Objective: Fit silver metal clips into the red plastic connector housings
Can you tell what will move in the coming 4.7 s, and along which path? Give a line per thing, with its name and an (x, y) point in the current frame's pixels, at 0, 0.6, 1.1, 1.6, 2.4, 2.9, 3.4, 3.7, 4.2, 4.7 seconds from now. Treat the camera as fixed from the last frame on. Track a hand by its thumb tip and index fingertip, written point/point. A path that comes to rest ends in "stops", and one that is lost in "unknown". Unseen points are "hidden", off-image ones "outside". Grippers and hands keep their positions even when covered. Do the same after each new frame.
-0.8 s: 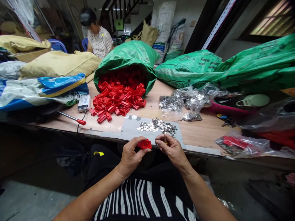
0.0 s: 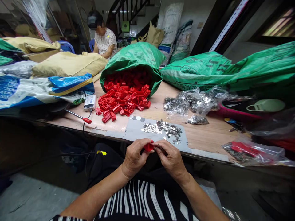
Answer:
red plastic connector housing: (148, 147) (147, 146) (149, 150) (147, 149) (147, 154) (139, 145) (137, 143) (137, 142) (139, 137) (139, 135)
yellow-handled awl: (169, 144) (168, 145) (160, 146) (160, 147) (157, 151) hidden hidden hidden (160, 127) (160, 127)
left hand: (151, 150)/(153, 141) (151, 150)/(148, 140) (153, 152)/(153, 145) (153, 154)/(150, 144) (151, 160)/(148, 149) (142, 148)/(137, 140) (141, 146)/(135, 139) (141, 145)/(136, 138) (143, 139)/(139, 133) (143, 138)/(140, 132)
right hand: (155, 147)/(150, 145) (158, 144)/(156, 144) (152, 146)/(157, 147) (152, 148)/(157, 148) (153, 156)/(155, 153) (151, 132)/(149, 132) (150, 129)/(149, 131) (152, 130)/(151, 129) (152, 127)/(153, 128) (152, 126)/(153, 127)

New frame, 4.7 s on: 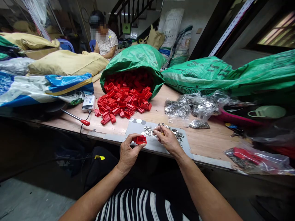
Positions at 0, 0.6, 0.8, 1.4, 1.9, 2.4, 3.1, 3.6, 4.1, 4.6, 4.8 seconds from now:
red plastic connector housing: (140, 140) (140, 139) (141, 140) (142, 141) (145, 144) (137, 138) (137, 138) (137, 138) (135, 140) (139, 149) (140, 150)
yellow-handled awl: (162, 131) (159, 133) (157, 138) (157, 141) (156, 145) (149, 142) (144, 142) (147, 143) (149, 143) hidden hidden
silver metal clip: (153, 132) (151, 134) (148, 137) (149, 140) hidden hidden hidden hidden hidden (145, 152) (147, 150)
left hand: (145, 143)/(141, 136) (144, 142)/(141, 135) (145, 143)/(144, 136) (147, 145)/(144, 135) (149, 149)/(146, 138) (139, 142)/(142, 132) (140, 142)/(142, 133) (140, 142)/(142, 134) (140, 144)/(139, 135) (137, 143)/(139, 145) (137, 143)/(140, 145)
right hand: (154, 130)/(154, 131) (151, 134)/(153, 134) (148, 137)/(150, 137) (149, 137)/(150, 139) (148, 145)/(151, 143) (148, 143)/(144, 141) (146, 143)/(142, 143) (144, 142)/(141, 143) (150, 146)/(146, 144) (147, 153)/(140, 144) (147, 153)/(141, 146)

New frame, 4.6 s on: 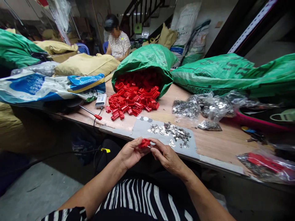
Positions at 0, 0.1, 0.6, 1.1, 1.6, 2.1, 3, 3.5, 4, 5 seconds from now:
red plastic connector housing: (144, 144) (145, 144) (148, 150) hidden hidden hidden hidden hidden hidden hidden
red plastic connector housing: hidden hidden hidden hidden hidden hidden (129, 125) (145, 138) (150, 146) (153, 154)
yellow-handled awl: hidden hidden hidden hidden hidden hidden (176, 142) (167, 140) (165, 143) (160, 146)
silver metal clip: hidden hidden hidden hidden (171, 143) (171, 142) (168, 144) (157, 139) (154, 140) hidden
left hand: (143, 138)/(144, 139) (143, 138)/(145, 140) (146, 144)/(145, 147) (146, 149)/(143, 147) (132, 131)/(130, 129) (118, 118)/(112, 110) (130, 126)/(129, 119) (145, 143)/(143, 134) (148, 143)/(152, 137) (152, 151)/(157, 147)
right hand: (151, 147)/(146, 139) (152, 147)/(146, 141) (157, 144)/(151, 144) (179, 137)/(176, 136) (172, 144)/(171, 144) (171, 140)/(172, 142) (169, 141)/(169, 141) (159, 140)/(160, 140) (157, 141)/(156, 141) (158, 148)/(155, 149)

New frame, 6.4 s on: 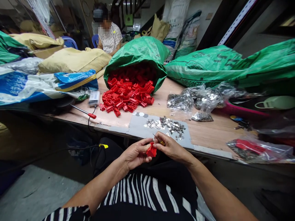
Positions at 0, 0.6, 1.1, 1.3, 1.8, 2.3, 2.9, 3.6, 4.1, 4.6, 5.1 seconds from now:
red plastic connector housing: (152, 150) (151, 145) (149, 147) (146, 142) (137, 134) (138, 133) (138, 131) stops
yellow-handled awl: (159, 141) (162, 141) (160, 143) (157, 139) (156, 131) (155, 124) (154, 129) (152, 134) (147, 136) hidden hidden
silver metal clip: hidden hidden hidden hidden (146, 125) (148, 126) (144, 134) (147, 134) hidden hidden hidden
left hand: (152, 146)/(154, 139) (151, 149)/(154, 140) (148, 150)/(149, 142) (145, 144)/(146, 138) (138, 136)/(138, 131) (137, 132)/(137, 126) (140, 131)/(139, 123) (143, 137)/(142, 129) (143, 136)/(145, 127) (143, 136)/(145, 128) (143, 136)/(144, 129)
right hand: (153, 144)/(157, 144) (154, 143)/(157, 141) (155, 145)/(156, 144) (151, 140)/(152, 141) (150, 126)/(148, 126) (150, 126)/(149, 127) (144, 136)/(144, 138) (150, 135)/(146, 131) (149, 136)/(145, 136) (149, 136)/(145, 137) (147, 137)/(143, 138)

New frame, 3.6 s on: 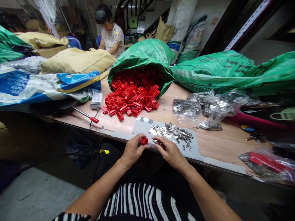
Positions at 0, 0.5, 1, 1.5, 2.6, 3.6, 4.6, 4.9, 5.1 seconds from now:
red plastic connector housing: (144, 141) (145, 141) (145, 141) (145, 140) (147, 148) (146, 157) hidden hidden hidden
red plastic connector housing: hidden hidden hidden hidden hidden hidden (138, 116) (144, 136) (148, 152)
yellow-handled awl: (158, 143) (152, 145) hidden hidden hidden hidden hidden hidden (163, 159)
silver metal clip: (152, 143) hidden hidden hidden (154, 149) hidden hidden hidden hidden
left hand: (148, 146)/(147, 137) (148, 144)/(151, 135) (148, 145)/(150, 136) (148, 145)/(149, 137) (145, 141)/(144, 144) (146, 151)/(146, 154) (143, 152)/(143, 153) (147, 152)/(144, 146) (152, 155)/(145, 145)
right hand: (156, 144)/(151, 140) (155, 145)/(150, 145) (154, 145)/(150, 146) (152, 146)/(148, 146) (155, 153)/(150, 142) (159, 148)/(152, 146) (141, 121)/(138, 117) (149, 139)/(146, 139) (153, 158)/(150, 158)

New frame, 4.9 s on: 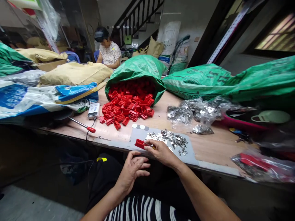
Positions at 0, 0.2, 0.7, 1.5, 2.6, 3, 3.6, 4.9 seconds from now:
red plastic connector housing: (140, 144) (145, 159) (151, 166) (147, 159) (148, 162) (148, 162) (148, 162) (151, 170)
yellow-handled awl: hidden (159, 166) (165, 161) (174, 153) (168, 158) (164, 161) (165, 159) (162, 164)
silver metal clip: hidden hidden (172, 150) (162, 153) (156, 158) (153, 161) hidden hidden
left hand: (143, 159)/(141, 154) (148, 162)/(142, 152) (154, 168)/(149, 161) (150, 164)/(146, 154) (151, 165)/(149, 156) (150, 165)/(150, 157) (150, 165)/(150, 158) (155, 174)/(155, 164)
right hand: (145, 146)/(143, 146) (150, 165)/(147, 166) (174, 152)/(171, 149) (164, 151)/(163, 150) (158, 156)/(156, 156) (154, 160)/(156, 164) (156, 159)/(159, 163) (156, 168)/(159, 167)

